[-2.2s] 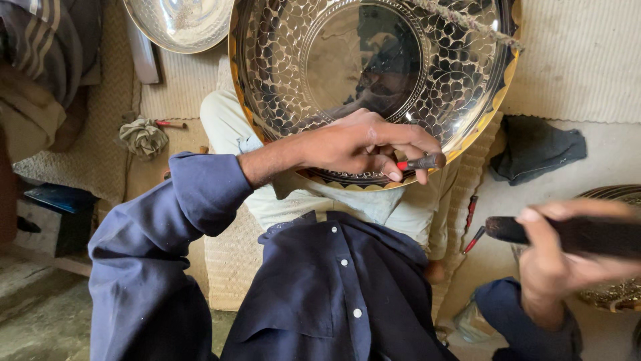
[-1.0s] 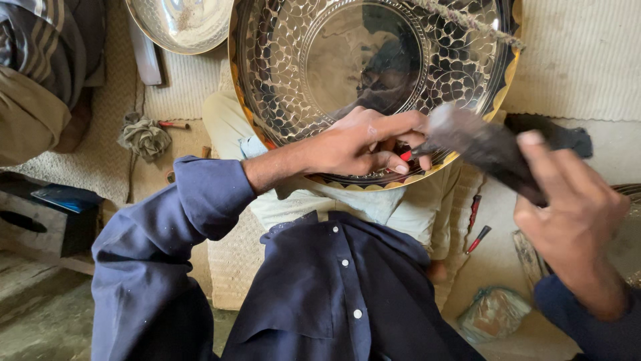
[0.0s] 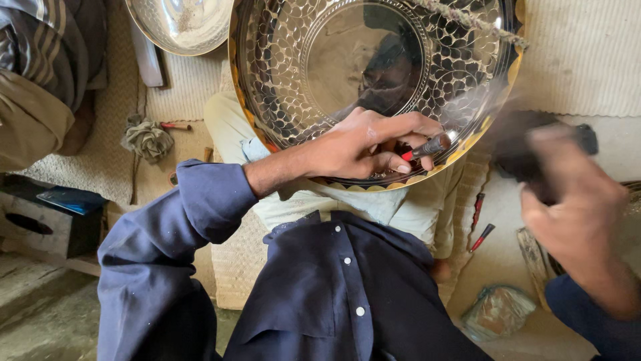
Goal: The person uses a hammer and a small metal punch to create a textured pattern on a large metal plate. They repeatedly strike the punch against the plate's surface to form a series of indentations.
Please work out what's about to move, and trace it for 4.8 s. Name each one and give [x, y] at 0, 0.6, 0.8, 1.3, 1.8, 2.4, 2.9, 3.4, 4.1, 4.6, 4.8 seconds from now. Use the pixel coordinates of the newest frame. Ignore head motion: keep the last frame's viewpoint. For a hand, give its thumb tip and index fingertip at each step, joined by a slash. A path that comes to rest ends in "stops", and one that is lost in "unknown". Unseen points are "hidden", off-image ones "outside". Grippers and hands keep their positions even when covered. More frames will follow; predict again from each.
small metal punch with red band: [425, 149] [421, 135] [425, 150] [423, 139] [423, 137] [416, 141] [421, 138] [418, 141] [417, 131] stops
dark wooden bar mallet: [511, 140] [536, 185] [522, 141] [527, 138] [494, 131] [490, 136] [547, 110] [492, 133] [503, 106] [525, 90] [526, 89]
left hand: [411, 170]/[432, 134] [416, 159]/[437, 117] [409, 166]/[441, 132] [410, 159]/[438, 121] [411, 155]/[436, 116] [405, 153]/[430, 113] [404, 152]/[430, 111] [404, 154]/[431, 113] [413, 151]/[430, 110] [409, 149]/[423, 105] [409, 149]/[422, 104]
right hand: [524, 188]/[538, 132] [451, 185]/[511, 163] [457, 183]/[519, 157] [522, 187]/[546, 154] [528, 175]/[563, 115] [535, 172]/[552, 112] [533, 170]/[555, 106] [538, 173]/[553, 112] [529, 164]/[550, 101] [529, 151]/[557, 75] [530, 146]/[559, 66]

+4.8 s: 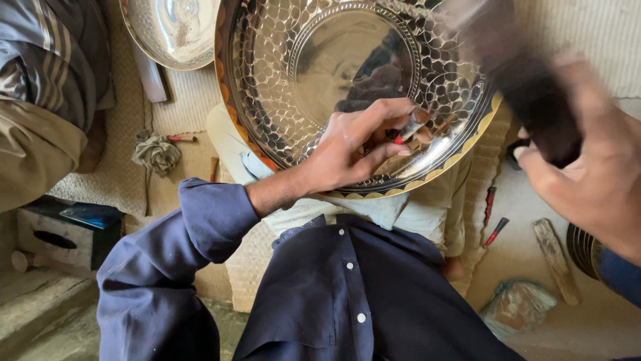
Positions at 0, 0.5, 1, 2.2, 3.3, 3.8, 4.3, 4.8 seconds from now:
small metal punch with red band: [411, 127] [406, 133] [411, 126] [405, 123] [398, 130] [400, 110] [411, 113] [411, 114]
dark wooden bar mallet: [521, 80] [478, 109] [519, 80] [473, 91] [467, 108] [516, 72] [594, 79] [548, 71]
left hand: [403, 149]/[413, 103] [406, 149]/[414, 100] [405, 148]/[412, 102] [402, 140]/[408, 95] [396, 138]/[410, 102] [406, 132]/[413, 90] stops
right hand: [531, 139]/[552, 55] [537, 147]/[542, 78] [539, 149]/[520, 82] [526, 142]/[535, 63] [540, 144]/[526, 73] [544, 138]/[567, 71] [521, 133]/[544, 106] [519, 130]/[537, 61]

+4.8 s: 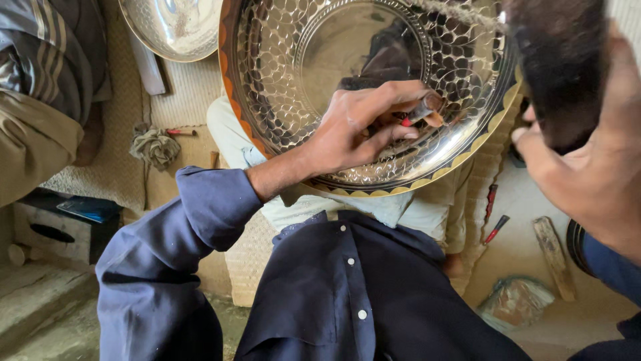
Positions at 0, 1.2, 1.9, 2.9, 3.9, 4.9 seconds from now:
small metal punch with red band: [419, 112] [425, 117] [433, 112] [436, 115] [435, 108] [435, 194]
dark wooden bar mallet: [561, 70] [583, 87] [613, 117] [533, 98] [592, 176] [491, 233]
left hand: [413, 133]/[426, 91] [414, 133]/[431, 94] [424, 132]/[445, 93] [420, 131]/[440, 93] [418, 131]/[442, 90] [406, 185]/[462, 192]
right hand: [528, 130]/[551, 60] [556, 152]/[575, 82] [540, 150]/[562, 144] [553, 156]/[566, 155] [533, 192]/[583, 174] [483, 254]/[531, 279]

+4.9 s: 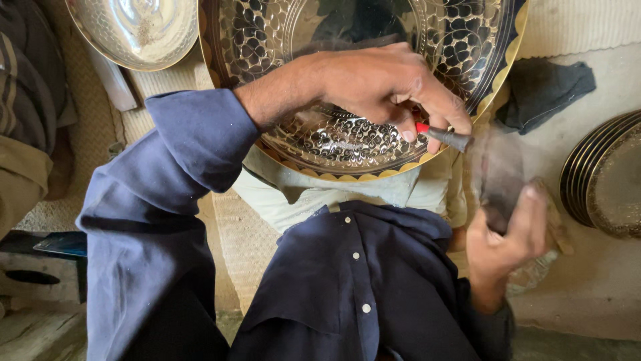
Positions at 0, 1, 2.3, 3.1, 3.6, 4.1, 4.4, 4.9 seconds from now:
small metal punch with red band: [443, 136] [445, 130] [430, 106] [436, 153] stops
dark wooden bar mallet: [501, 180] [506, 167] [525, 120] [610, 220] [617, 139] [532, 150] [602, 138] [538, 148]
left hand: [410, 135]/[471, 127] [413, 132]/[474, 122] [421, 138]/[448, 76] [419, 174]/[458, 140] [416, 172]/[459, 138] [417, 173]/[460, 138] [418, 172]/[460, 138] [407, 161]/[459, 137]
right hand: [494, 207]/[552, 213] [509, 198]/[564, 179] [455, 169]/[495, 142] [566, 202]/outside [556, 175]/[583, 142] [572, 179]/[570, 140] [576, 177]/[593, 132] [577, 191]/[577, 170]

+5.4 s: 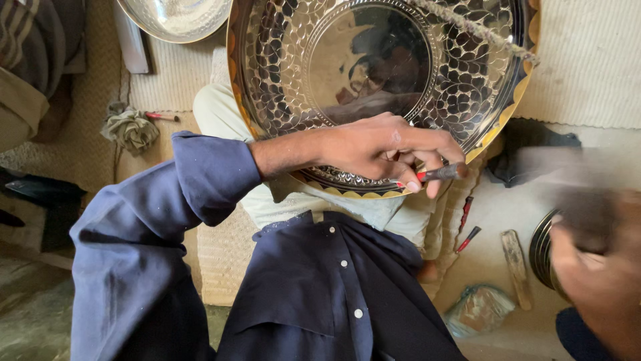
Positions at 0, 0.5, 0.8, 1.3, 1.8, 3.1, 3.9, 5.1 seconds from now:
small metal punch with red band: [439, 173] [418, 75] [130, 105] hidden hidden [241, 201] [224, 178] [409, 116]
dark wooden bar mallet: [579, 203] [562, 175] [496, 169] hidden hidden hidden [450, 179] [521, 154]
left hand: [418, 189]/[464, 164] [418, 108]/[428, 57] [159, 104]/[113, 87] [244, 189]/[228, 185] [248, 184]/[234, 181] [247, 199]/[235, 195] [228, 173]/[215, 165] [406, 145]/[421, 101]
right hand: [557, 229]/[589, 200] [504, 196]/[578, 172] [459, 186]/[507, 175] [456, 177]/[465, 167] [470, 182]/[483, 175] [450, 152]/[469, 143] [442, 174]/[458, 165] [439, 178]/[465, 161]

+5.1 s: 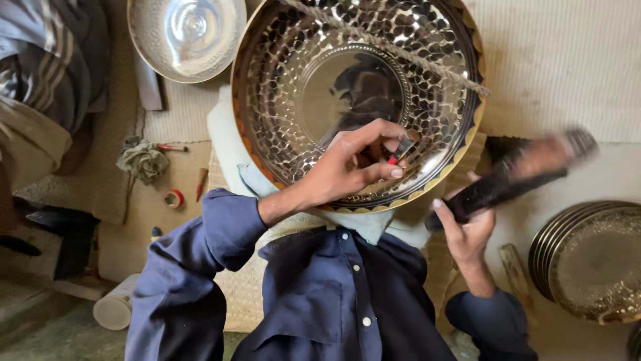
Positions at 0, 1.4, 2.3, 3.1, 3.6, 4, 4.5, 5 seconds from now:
small metal punch with red band: [402, 149] [411, 161] [410, 165] [411, 168] [410, 170] [409, 161] [408, 169] [411, 164]
dark wooden bar mallet: [513, 178] [587, 146] [512, 146] [527, 146] [493, 168] [571, 144] [477, 158] [479, 158]
left hand: [400, 175]/[411, 136] [400, 183]/[419, 149] [402, 185]/[419, 148] [401, 188]/[420, 149] [402, 189]/[420, 152] [397, 179]/[416, 141] [401, 186]/[417, 155] [399, 186]/[417, 148]
right hand: [437, 201]/[461, 184] [520, 183]/[535, 177] [516, 199]/[516, 137] [532, 199]/[529, 140] [536, 208]/[519, 152] [527, 205]/[519, 146] [535, 191]/[534, 154] [509, 191]/[529, 134]

